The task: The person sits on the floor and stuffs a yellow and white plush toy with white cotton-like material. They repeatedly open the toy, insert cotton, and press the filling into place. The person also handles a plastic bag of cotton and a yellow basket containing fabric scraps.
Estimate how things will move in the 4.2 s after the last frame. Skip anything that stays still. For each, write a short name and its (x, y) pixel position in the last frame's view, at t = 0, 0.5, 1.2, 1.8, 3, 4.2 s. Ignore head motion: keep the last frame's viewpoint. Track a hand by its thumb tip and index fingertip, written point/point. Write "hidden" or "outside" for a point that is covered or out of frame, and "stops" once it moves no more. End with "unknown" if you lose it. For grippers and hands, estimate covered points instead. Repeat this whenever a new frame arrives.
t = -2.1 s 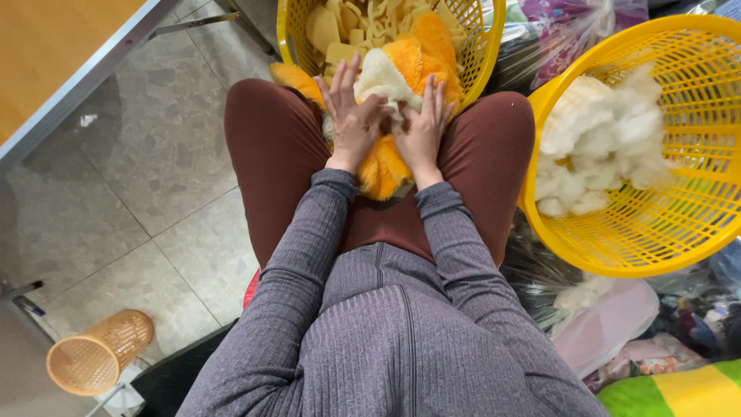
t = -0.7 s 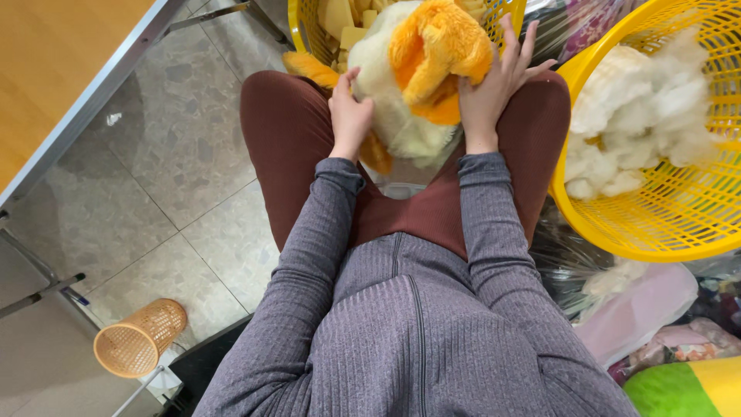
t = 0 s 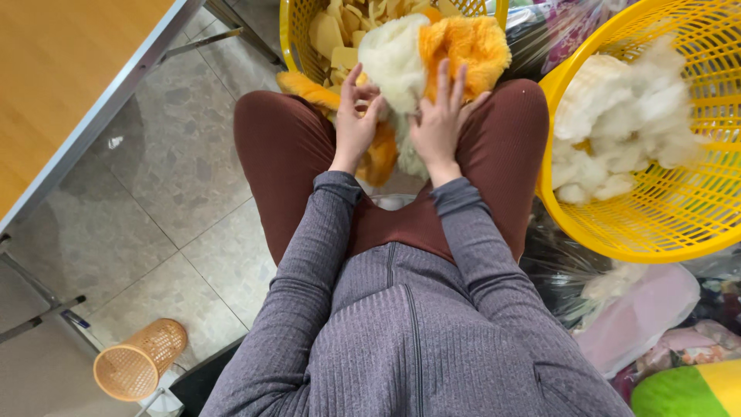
orange and white plush toy: (417, 75) (420, 75) (420, 75) (412, 95) (395, 107) (392, 119)
left hand: (379, 102)/(358, 67) (369, 94)/(363, 90) (391, 126)/(377, 98) (376, 99)/(367, 79) (374, 107)/(366, 101) (368, 95)/(366, 83)
right hand: (408, 110)/(411, 98) (445, 87)/(454, 79) (460, 83)/(465, 76) (400, 134)/(408, 128) (413, 108)/(413, 103) (412, 118)/(428, 104)

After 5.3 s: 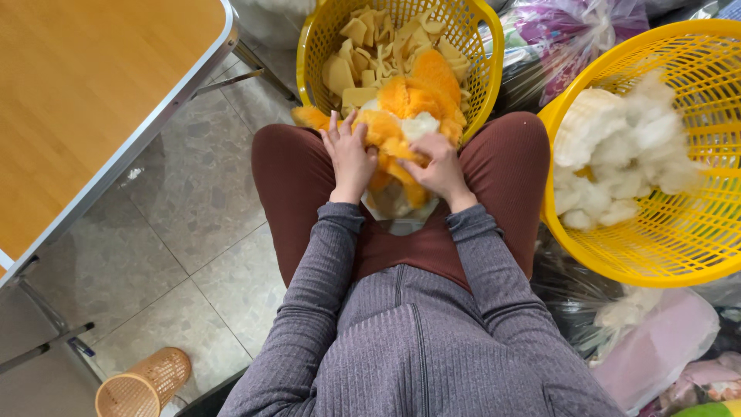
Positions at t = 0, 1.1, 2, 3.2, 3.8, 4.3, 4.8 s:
orange and white plush toy: (405, 130) (420, 128) (405, 133) (393, 133) (403, 113) stops
left hand: (370, 148)/(368, 128) (392, 140)/(398, 127) (402, 180)/(397, 171) (366, 143)/(364, 128) (396, 154)/(365, 113) (385, 130)/(376, 116) (367, 132)/(338, 89)
right hand: (403, 160)/(414, 153) (464, 116)/(478, 100) (422, 151)/(439, 130) (411, 161)/(432, 118) (419, 144)/(426, 126) (418, 150)/(445, 100) (439, 155)/(445, 129)

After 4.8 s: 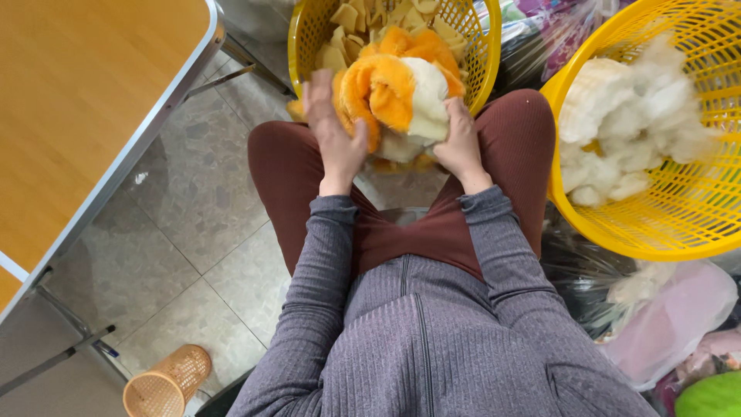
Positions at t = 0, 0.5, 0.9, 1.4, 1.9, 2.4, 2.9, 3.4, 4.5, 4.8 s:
orange and white plush toy: (396, 95) (387, 100) (397, 105) (400, 111) (397, 112) (399, 103) (394, 108) (393, 104) (397, 103) (398, 97)
left hand: (361, 119)/(328, 76) (369, 132)/(368, 132) (367, 137)/(374, 128) (382, 174)/(383, 166) (395, 153)/(400, 148) (391, 147)/(392, 143) (389, 152)/(400, 139) (387, 143)/(395, 118) (392, 137)/(388, 136) (387, 131)/(378, 133)
right hand: (438, 138)/(442, 111) (402, 143)/(425, 84) (407, 177)/(404, 179) (409, 135)/(415, 129) (423, 128)/(426, 126) (432, 159)/(441, 150) (425, 141)/(429, 135) (420, 125)/(412, 104) (413, 128)/(427, 102) (415, 125)/(413, 111)

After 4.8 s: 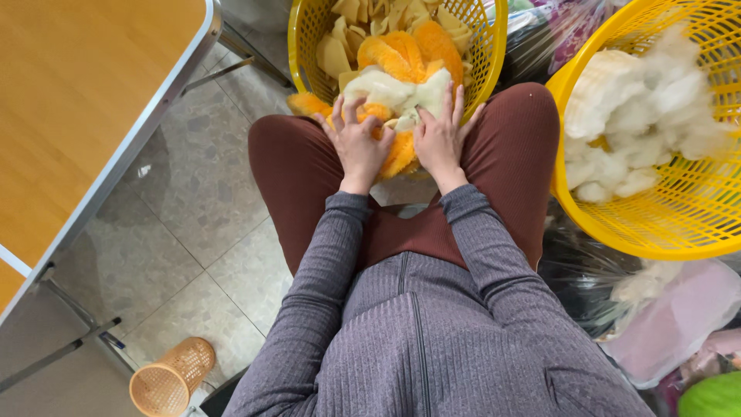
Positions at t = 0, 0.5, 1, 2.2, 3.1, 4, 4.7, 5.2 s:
flat yellow foam strip: hidden hidden (341, 46) (366, 10) stops
left hand: (388, 130)/(379, 132) (375, 111)/(366, 110) (333, 43)/(340, 52) (387, 136)/(381, 133) (390, 128)/(384, 124) (362, 80)/(349, 68) (382, 127)/(380, 125) (396, 128)/(387, 109)
right hand: (417, 124)/(415, 109) (412, 138)/(399, 126) (411, 151)/(402, 144) (410, 137)/(423, 114) (419, 136)/(419, 105) (409, 135)/(412, 103) (405, 137)/(408, 101) (411, 133)/(421, 101)

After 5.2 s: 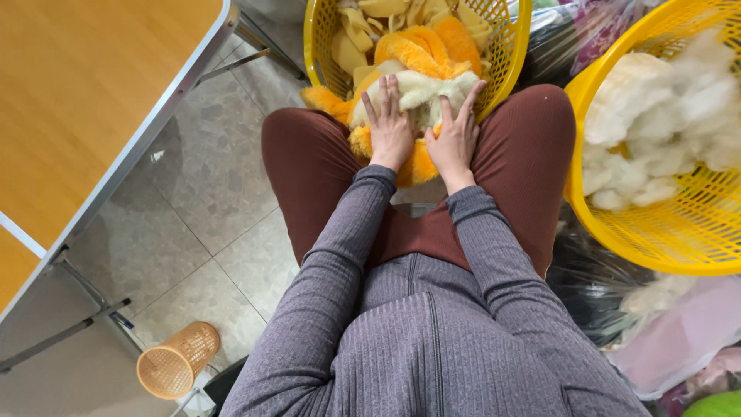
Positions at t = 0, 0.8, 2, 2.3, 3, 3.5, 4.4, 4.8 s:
orange and white plush toy: (417, 95) (417, 102) (418, 111) (416, 108) (379, 109) (403, 99) (397, 102) (410, 116)
left hand: (415, 124)/(406, 105) (409, 142)/(406, 142) (402, 156)/(409, 89) (403, 126)/(398, 98) (332, 101)/(307, 75) (337, 106)/(336, 104) (386, 119)/(378, 105) (393, 130)/(397, 109)
right hand: (430, 130)/(442, 97) (431, 127)/(444, 119) (414, 140)/(407, 129) (428, 141)/(412, 125) (452, 95)/(458, 68) (478, 102)/(490, 80) (427, 138)/(419, 119) (448, 135)/(432, 116)

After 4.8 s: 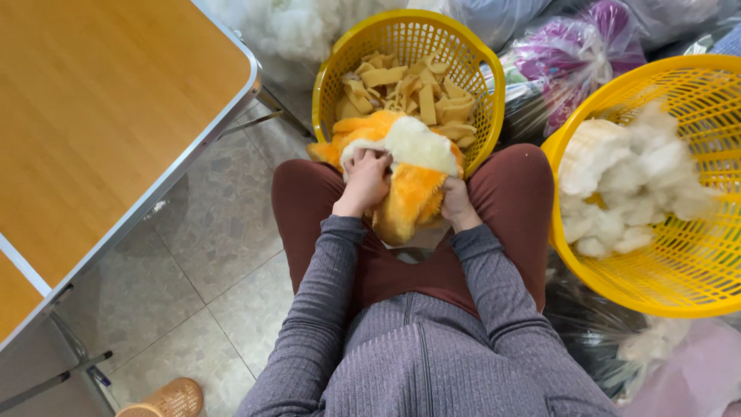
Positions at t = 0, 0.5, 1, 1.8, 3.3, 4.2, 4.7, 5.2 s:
left hand: (388, 175)/(392, 158) (374, 154)/(369, 146) (404, 173)/(405, 163) (392, 175)/(391, 164) (431, 205)/(435, 183) (420, 180)/(421, 167) (411, 181)/(413, 168) (408, 186)/(409, 172)
right hand: (436, 182)/(422, 166) (445, 158)/(427, 146) (447, 175)/(428, 158) (442, 159)/(439, 143) (448, 167)/(449, 168) (435, 179)/(434, 159) (426, 169)/(426, 158) (425, 178)/(425, 172)

